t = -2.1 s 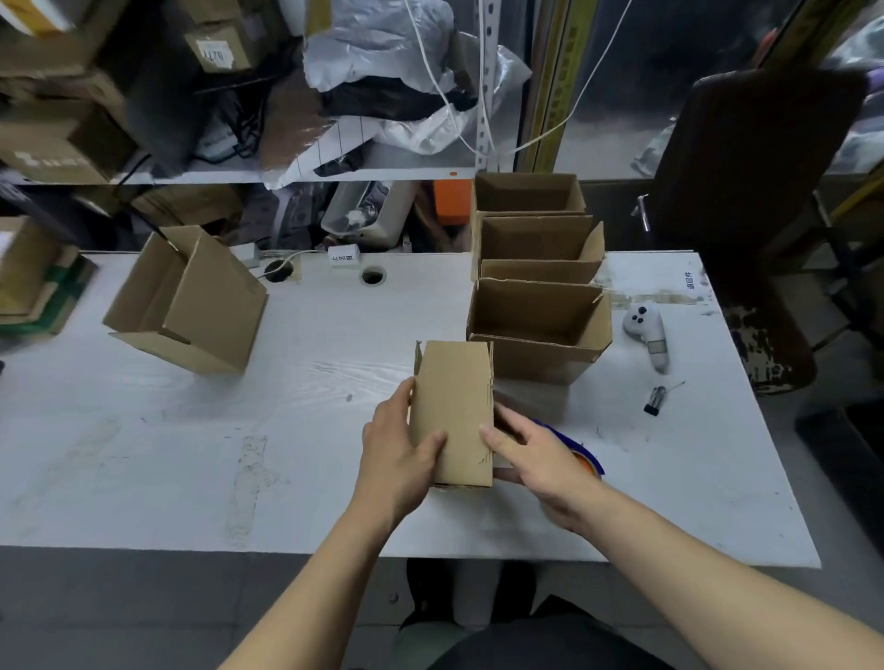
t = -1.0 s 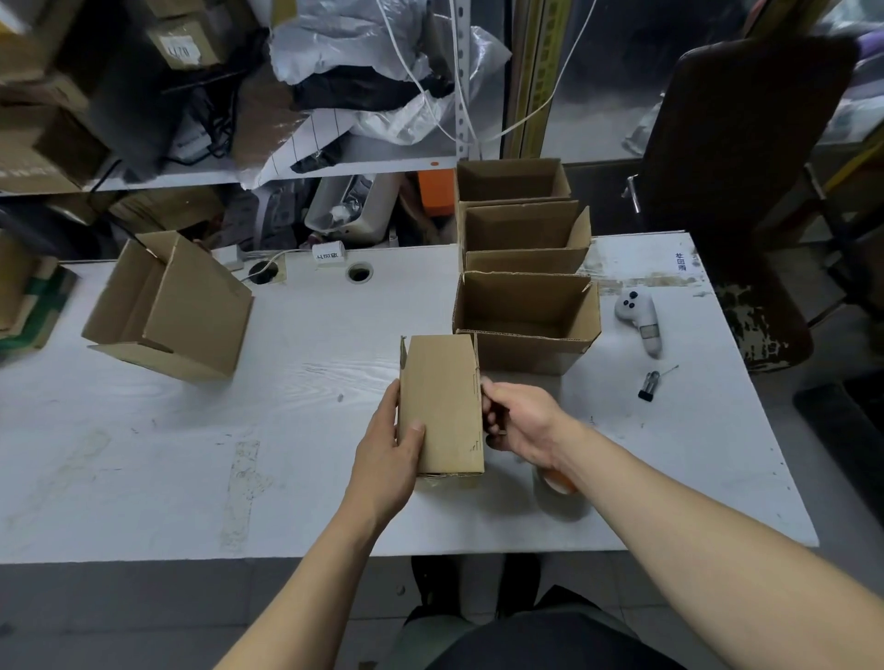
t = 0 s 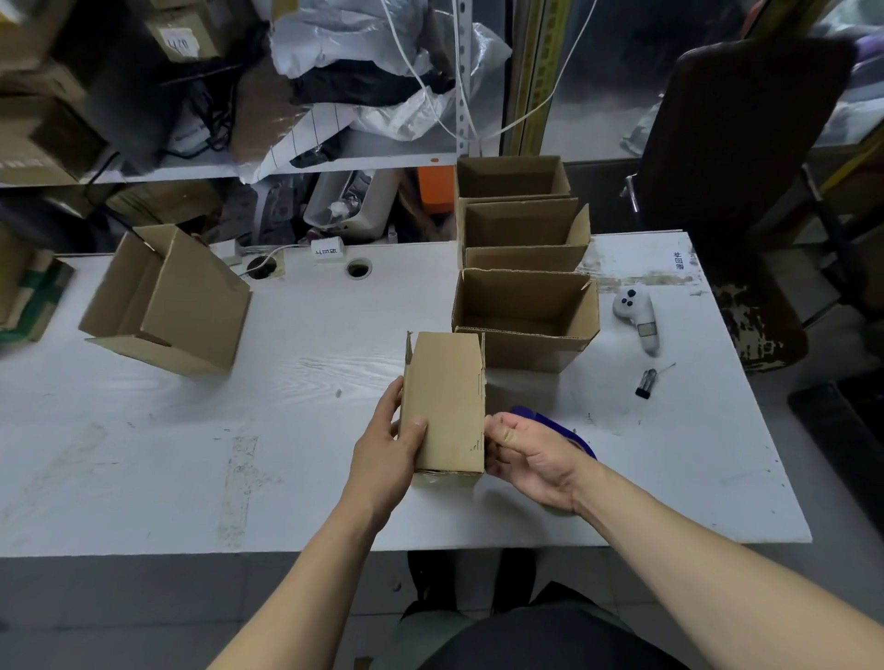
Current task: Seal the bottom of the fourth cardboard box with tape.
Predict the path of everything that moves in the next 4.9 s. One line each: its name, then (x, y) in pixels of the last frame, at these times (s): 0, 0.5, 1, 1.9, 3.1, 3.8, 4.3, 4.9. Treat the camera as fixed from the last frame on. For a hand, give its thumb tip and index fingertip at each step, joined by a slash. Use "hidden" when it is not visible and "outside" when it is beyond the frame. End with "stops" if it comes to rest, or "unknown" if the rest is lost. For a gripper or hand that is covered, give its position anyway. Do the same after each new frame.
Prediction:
small brown cardboard box: (446, 403) (426, 405) (426, 404) (435, 398) stops
blue and orange tape dispenser: (559, 435) (559, 435) (550, 449) (536, 404) (561, 386) (561, 436) stops
left hand: (417, 411)/(404, 371) (395, 420)/(394, 383) (396, 416)/(387, 386) (478, 378)/(486, 400) (436, 355)/(442, 375) (458, 364)/(464, 383) (451, 360)/(438, 376) (442, 371)/(381, 350)
right hand: (481, 427)/(474, 431) (462, 432)/(462, 442) (566, 450)/(563, 430) (548, 424)/(532, 366) (572, 396)/(551, 347) (509, 378)/(500, 365) (477, 381)/(483, 390) (477, 384)/(473, 397)

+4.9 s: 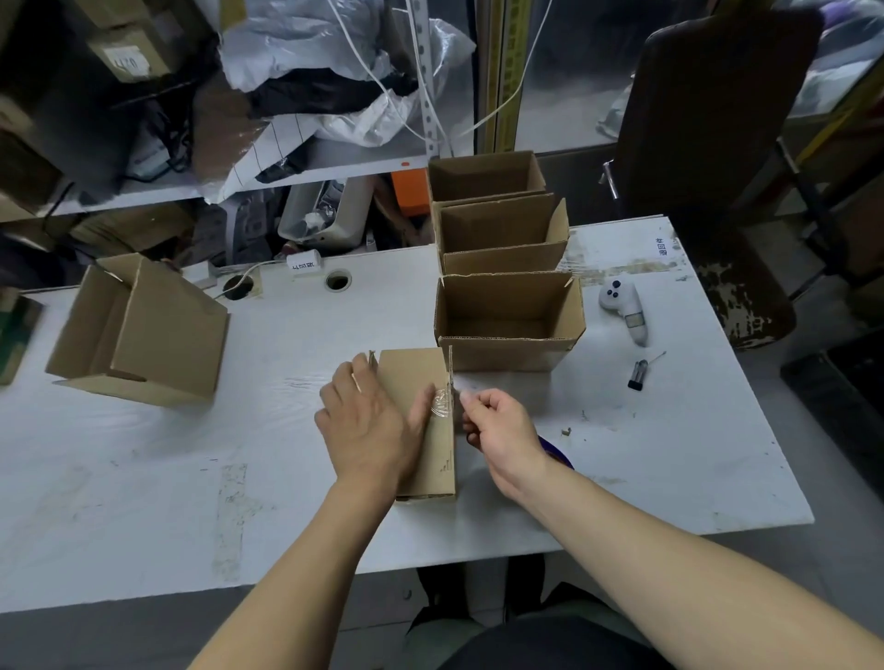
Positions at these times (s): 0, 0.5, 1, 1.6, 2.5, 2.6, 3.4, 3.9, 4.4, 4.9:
blue and orange tape dispenser: (555, 456) (555, 456) (555, 456) (555, 456) (536, 426) (538, 421) (553, 421) (540, 463) (552, 494) (552, 494)
left hand: (427, 386)/(363, 368) (409, 382)/(367, 366) (405, 376)/(371, 380) (447, 399)/(385, 374) (443, 386)/(431, 375) (455, 374)/(467, 390) (401, 385)/(408, 402) (465, 373)/(468, 387) (443, 379)/(445, 401) (421, 401)/(412, 420)
right hand: (465, 395)/(461, 409) (479, 407)/(466, 402) (424, 432)/(437, 387) (430, 442)/(439, 413) (541, 434)/(539, 367) (534, 429)/(541, 354) (577, 419)/(565, 362) (540, 465)/(522, 440) (458, 390)/(437, 375) (469, 419)/(472, 422)

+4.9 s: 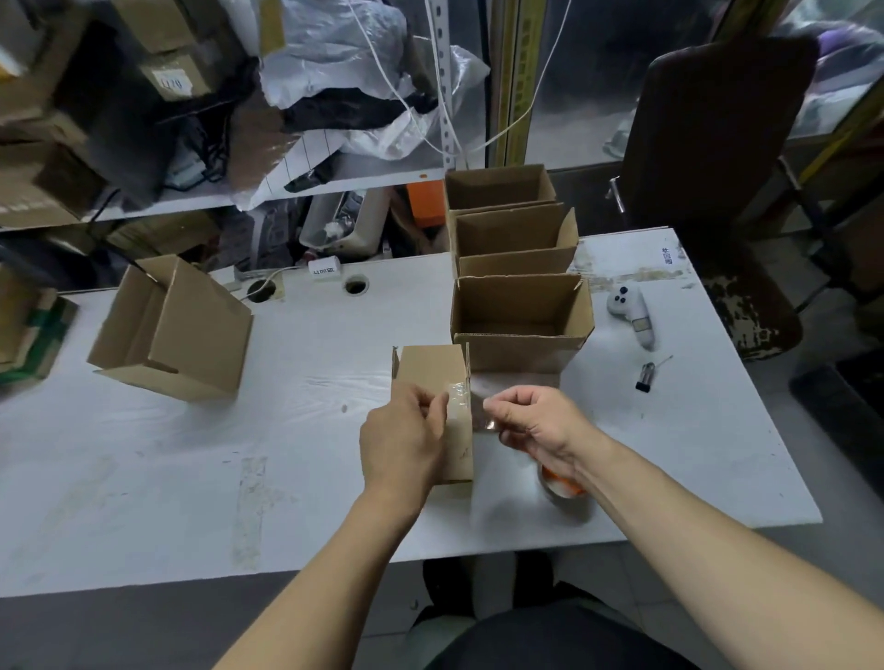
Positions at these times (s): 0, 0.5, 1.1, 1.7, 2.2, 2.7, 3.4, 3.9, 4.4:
blue and orange tape dispenser: (559, 479) (559, 479) (559, 479) (559, 479) (543, 448) (542, 423) (521, 403) (534, 407) (552, 454)
left hand: (440, 389)/(431, 408) (445, 405)/(430, 425) (435, 397)/(386, 380) (455, 397)/(387, 380) (441, 397)/(388, 380) (446, 392)/(395, 374) (470, 377)/(474, 391) (493, 407)/(489, 415) (478, 359)/(491, 382)
right hand: (484, 408)/(488, 411) (491, 405)/(485, 418) (493, 409)/(491, 388) (449, 441)/(461, 417) (532, 431)/(523, 415) (543, 435)/(546, 399) (545, 419)/(527, 354) (568, 409)/(539, 358) (555, 459)/(541, 438)

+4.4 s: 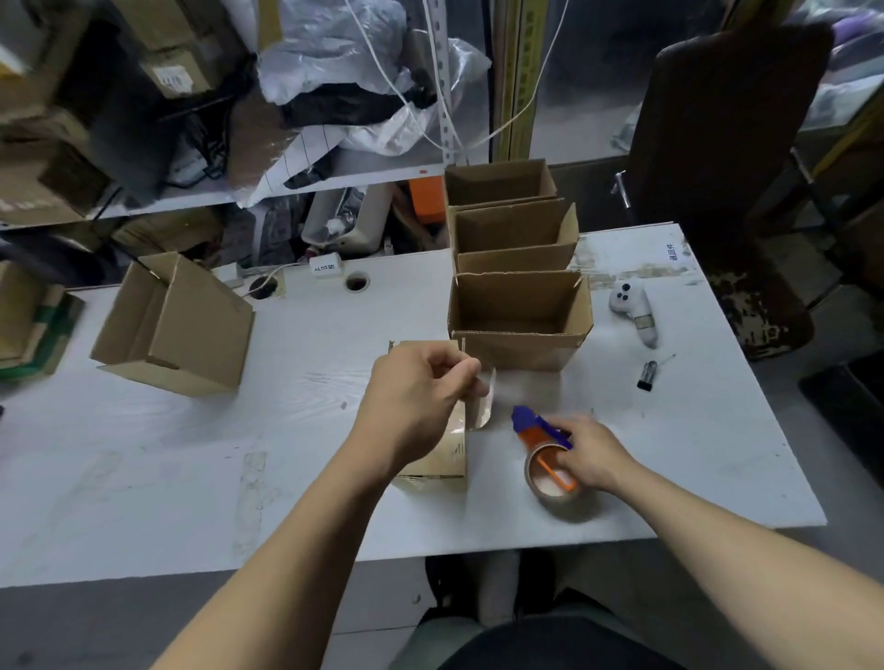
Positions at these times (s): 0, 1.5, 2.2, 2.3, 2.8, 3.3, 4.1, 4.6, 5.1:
small brown cardboard box: (430, 414) (426, 410) (428, 408) (429, 408) (432, 408) (432, 407) (429, 403) (434, 397) (376, 414)
left hand: (470, 358)/(482, 381) (426, 434)/(390, 421) (422, 420)/(402, 424) (415, 419)/(403, 422) (426, 417)/(405, 422) (418, 417)/(408, 428) (366, 415)/(384, 417) (370, 449)/(362, 408) (314, 460)/(316, 426)
right hand: (552, 458)/(539, 436) (470, 444)/(469, 419) (445, 448)/(468, 474) (454, 428)/(474, 474) (468, 428)/(465, 466) (457, 419)/(465, 450) (516, 398)/(497, 399) (495, 433)/(491, 383) (449, 419)/(438, 409)

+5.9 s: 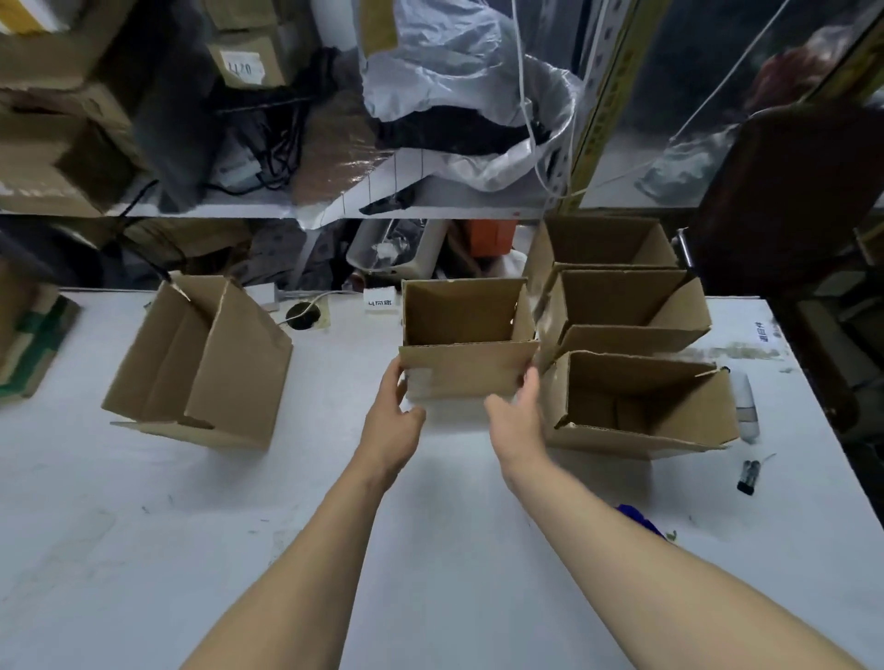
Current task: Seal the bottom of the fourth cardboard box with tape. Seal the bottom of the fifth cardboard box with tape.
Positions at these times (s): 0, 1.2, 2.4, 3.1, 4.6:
small brown cardboard box: (467, 340) (474, 316) stops
small brown cardboard box: (200, 362) (200, 362) (460, 509) (591, 555) (585, 565)
left hand: (414, 413)/(408, 352) (258, 507)/(251, 483) (415, 523)/(408, 508) (531, 552)/(548, 542) (535, 534)/(535, 565)
right hand: (492, 398)/(527, 356) (323, 420)/(306, 399) (530, 521)/(540, 510) (580, 582)/(634, 493) (578, 578)/(603, 496)

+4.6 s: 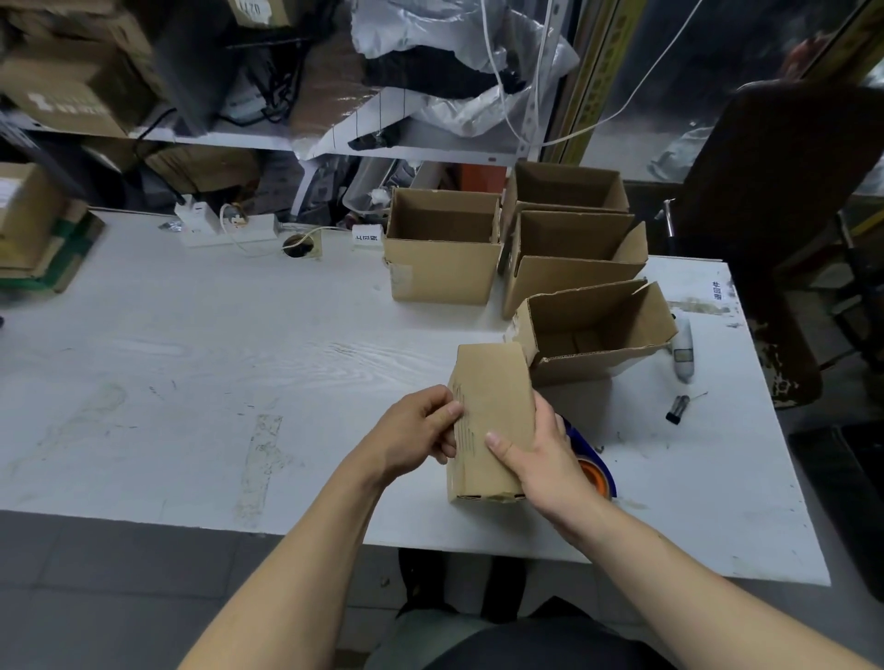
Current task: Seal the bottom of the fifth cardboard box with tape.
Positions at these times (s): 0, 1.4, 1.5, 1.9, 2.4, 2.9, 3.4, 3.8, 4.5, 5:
small brown cardboard box: (490, 421) (472, 418) (455, 425) (436, 439) stops
blue and orange tape dispenser: (591, 466) (591, 466) (591, 466) (591, 466) (572, 465) (574, 444) (565, 444) (577, 441) (576, 473) (600, 494)
left hand: (458, 403)/(454, 424) (448, 408)/(406, 394) (439, 412)/(391, 396) (433, 443)/(377, 416) (426, 458)/(422, 414) (522, 405)/(527, 434) (509, 415)/(517, 441) (486, 412)/(496, 426) (525, 400)/(523, 416) (486, 395)/(495, 410)
right hand: (484, 431)/(522, 385) (512, 439)/(520, 401) (504, 446)/(513, 408) (497, 454)/(489, 441) (586, 475)/(591, 443) (576, 467)/(576, 404) (572, 458)/(567, 402) (589, 458)/(584, 402) (580, 472)/(565, 437) (523, 431)/(524, 432)

